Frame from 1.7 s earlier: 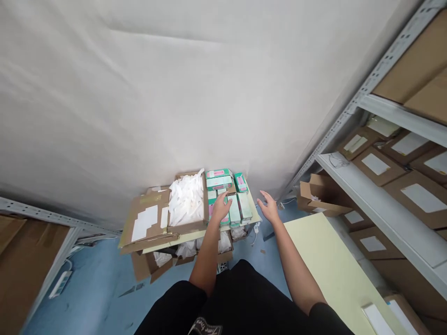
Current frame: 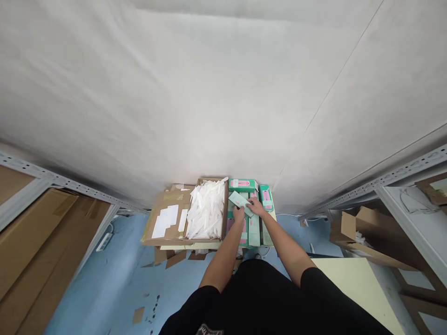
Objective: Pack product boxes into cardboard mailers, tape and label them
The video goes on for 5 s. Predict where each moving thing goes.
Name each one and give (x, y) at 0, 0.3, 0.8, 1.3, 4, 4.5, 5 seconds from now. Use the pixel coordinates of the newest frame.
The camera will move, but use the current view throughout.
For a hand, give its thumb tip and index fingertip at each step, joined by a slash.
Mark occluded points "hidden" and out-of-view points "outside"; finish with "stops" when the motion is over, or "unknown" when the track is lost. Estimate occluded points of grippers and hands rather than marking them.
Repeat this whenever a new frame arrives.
light green product box: (240, 203) (245, 201) (282, 204) (431, 311) outside outside outside
left hand: (245, 205)/(242, 202) (245, 206)/(241, 199) (275, 208)/(274, 197) (396, 297)/(393, 274) (407, 326)/(404, 317) (381, 326)/outside (377, 326)/outside
right hand: (246, 205)/(246, 203) (249, 206)/(249, 197) (285, 212)/(290, 198) (414, 315)/(427, 299) (376, 332)/(385, 332) (382, 327)/outside outside

